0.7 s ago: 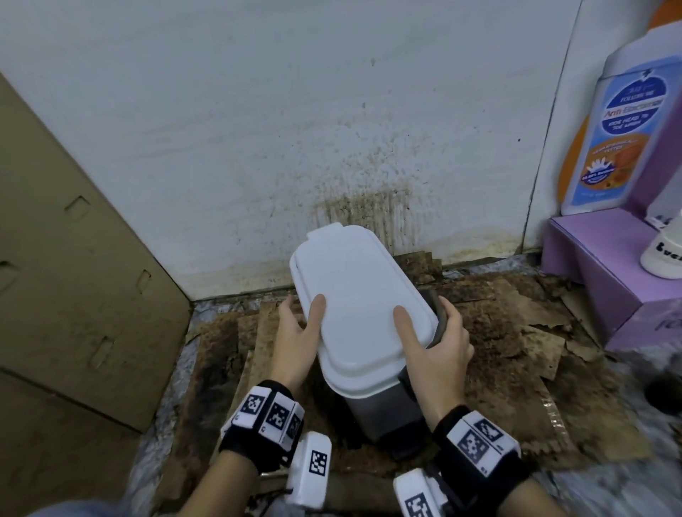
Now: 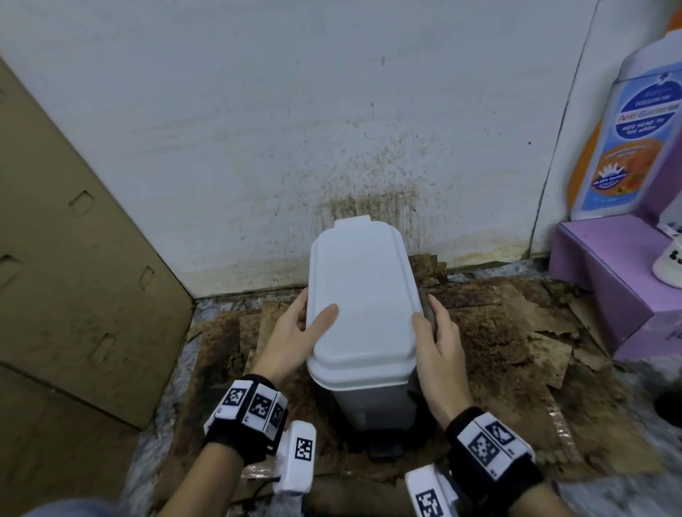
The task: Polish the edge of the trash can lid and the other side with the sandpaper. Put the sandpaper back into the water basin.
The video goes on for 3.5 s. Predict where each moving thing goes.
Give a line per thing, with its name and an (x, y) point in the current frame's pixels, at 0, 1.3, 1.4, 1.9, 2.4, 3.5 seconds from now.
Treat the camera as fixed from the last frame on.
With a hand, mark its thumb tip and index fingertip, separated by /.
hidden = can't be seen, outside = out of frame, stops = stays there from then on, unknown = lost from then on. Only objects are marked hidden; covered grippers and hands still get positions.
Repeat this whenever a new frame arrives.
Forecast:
dark brown sandpaper sheet: (427, 318) (385, 322) (385, 322) (405, 315) outside outside
left hand: (335, 305)/(329, 283) (359, 307)/(338, 302) (356, 307)/(338, 307) (366, 287)/(355, 290) (649, 163)/(610, 188) outside
right hand: (418, 311)/(430, 291) (424, 310)/(411, 330) (426, 310)/(414, 331) (452, 292)/(457, 319) outside outside

